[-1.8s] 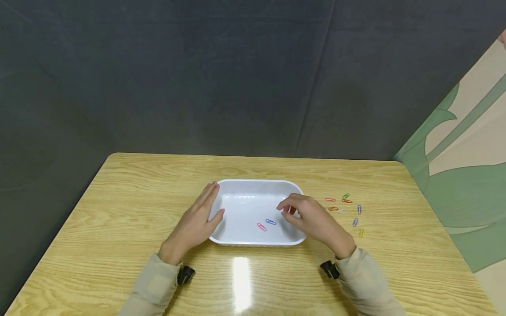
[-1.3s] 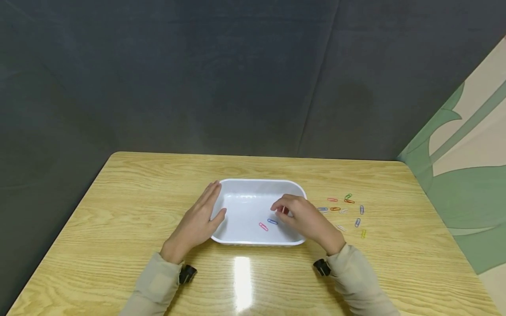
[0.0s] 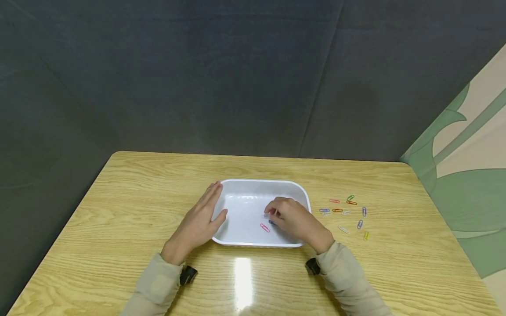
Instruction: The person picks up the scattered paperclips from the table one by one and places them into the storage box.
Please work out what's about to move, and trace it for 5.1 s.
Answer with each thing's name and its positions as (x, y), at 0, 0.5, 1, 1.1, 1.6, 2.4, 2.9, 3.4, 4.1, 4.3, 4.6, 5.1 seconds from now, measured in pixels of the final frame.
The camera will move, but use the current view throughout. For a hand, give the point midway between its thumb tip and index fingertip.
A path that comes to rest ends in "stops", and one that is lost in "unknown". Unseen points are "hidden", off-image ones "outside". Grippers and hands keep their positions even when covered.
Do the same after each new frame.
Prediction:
right hand: (274, 215) (283, 212) (297, 212) (300, 212) (313, 213) (332, 223) (341, 227) (345, 231) stops

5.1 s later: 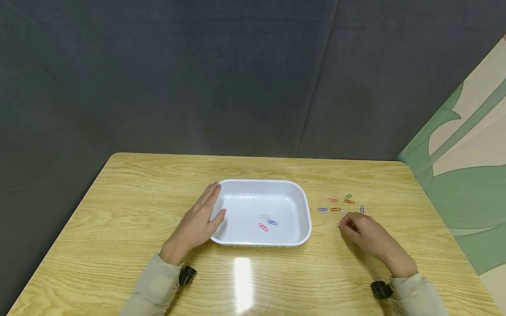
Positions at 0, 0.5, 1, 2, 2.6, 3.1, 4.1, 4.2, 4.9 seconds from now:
white paperclip: (340, 227) (340, 226) (336, 221) (310, 204) (293, 202) (278, 206) (264, 220) (264, 221) (270, 227)
right hand: (346, 229) (345, 226) (343, 221) (317, 206) (300, 205) (286, 209) (271, 219) (271, 220) (276, 217)

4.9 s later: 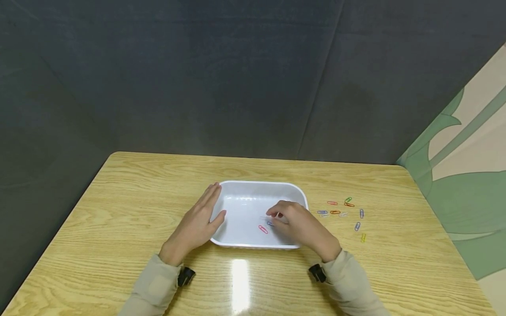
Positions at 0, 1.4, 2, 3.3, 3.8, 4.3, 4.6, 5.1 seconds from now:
right hand: (276, 219) (316, 217) (336, 221) (365, 233) (367, 239) (369, 242) (372, 244) (374, 247)

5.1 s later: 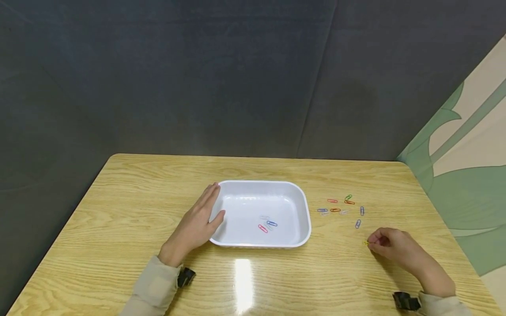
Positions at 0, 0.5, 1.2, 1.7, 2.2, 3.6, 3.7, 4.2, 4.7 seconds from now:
yellow paperclip: (368, 241) (365, 241) (348, 225) (333, 218) (317, 212) (278, 207) (275, 207) (270, 209) (269, 212)
right hand: (375, 244) (372, 245) (355, 229) (339, 223) (323, 214) (284, 210) (281, 209) (275, 211) (276, 213)

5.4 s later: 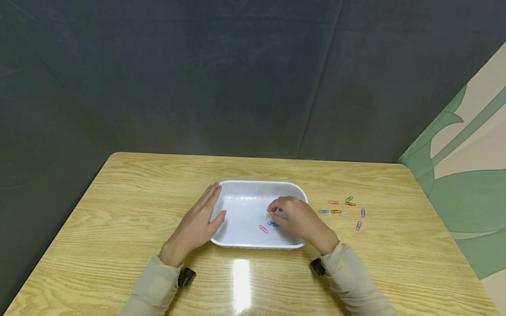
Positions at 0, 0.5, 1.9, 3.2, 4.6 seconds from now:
right hand: (276, 215) (285, 213) (322, 215) (350, 225) (363, 230)

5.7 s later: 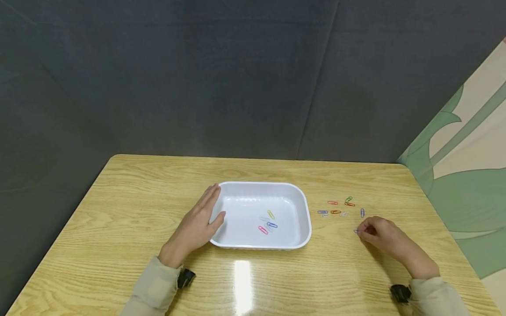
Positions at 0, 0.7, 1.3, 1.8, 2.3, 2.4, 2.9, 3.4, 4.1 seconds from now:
blue-purple paperclip: (357, 231) (357, 231) (357, 231) (357, 228) (349, 221) (346, 220) (333, 211) (317, 205) (295, 205)
right hand: (365, 235) (364, 235) (363, 234) (362, 231) (354, 224) (352, 222) (337, 213) (322, 208) (302, 209)

